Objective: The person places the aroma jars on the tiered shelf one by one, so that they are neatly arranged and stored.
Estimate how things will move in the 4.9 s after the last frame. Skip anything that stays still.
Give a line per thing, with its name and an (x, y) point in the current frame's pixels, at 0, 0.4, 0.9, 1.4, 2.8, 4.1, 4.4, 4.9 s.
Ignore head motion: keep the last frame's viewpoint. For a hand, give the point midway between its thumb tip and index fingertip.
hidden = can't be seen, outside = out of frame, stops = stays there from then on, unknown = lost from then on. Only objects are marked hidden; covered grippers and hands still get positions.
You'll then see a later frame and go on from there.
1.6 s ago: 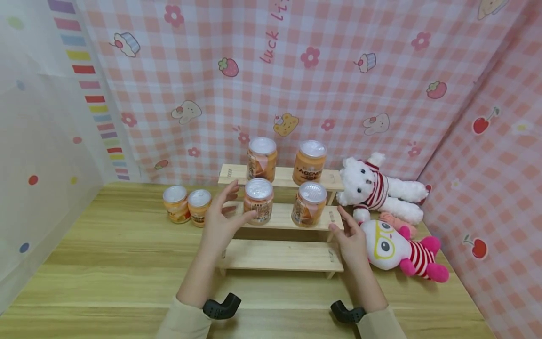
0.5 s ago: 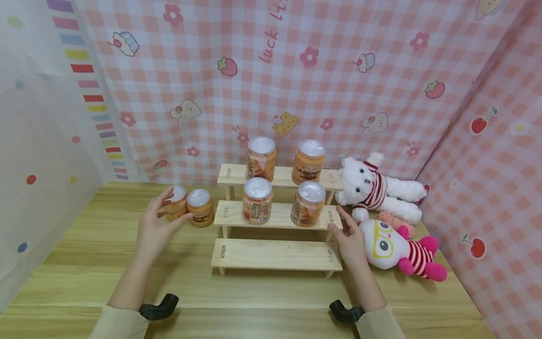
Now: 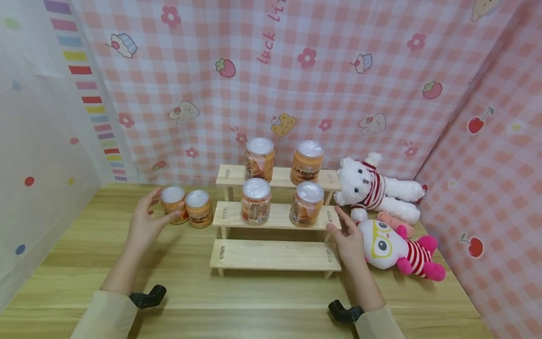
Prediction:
orange aroma jar with silver lid: (175, 204) (174, 205) (175, 205) (174, 205) (163, 216) (241, 236) (263, 239) (290, 243)
left hand: (175, 197) (175, 197) (176, 199) (176, 199) (166, 208) (241, 231) (263, 233) (289, 238)

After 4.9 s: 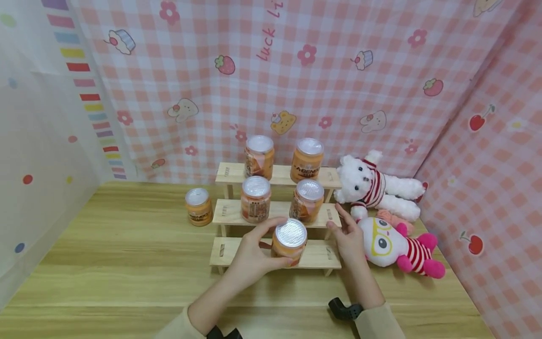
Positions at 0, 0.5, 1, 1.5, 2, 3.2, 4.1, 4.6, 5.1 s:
orange aroma jar with silver lid: (290, 241) (304, 242) stops
left hand: (289, 236) (303, 237) (305, 237) (305, 237) (295, 238) (208, 222) (196, 202) (201, 201) (201, 201)

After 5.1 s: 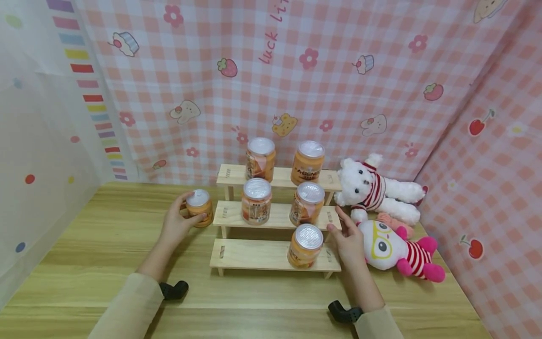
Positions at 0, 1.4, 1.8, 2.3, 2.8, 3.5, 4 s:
orange aroma jar with silver lid: (200, 208) (191, 214) (195, 219) (219, 231) (247, 241) (258, 244) (257, 245)
left hand: (202, 203) (192, 208) (198, 213) (221, 226) (249, 237) (259, 239) (259, 240)

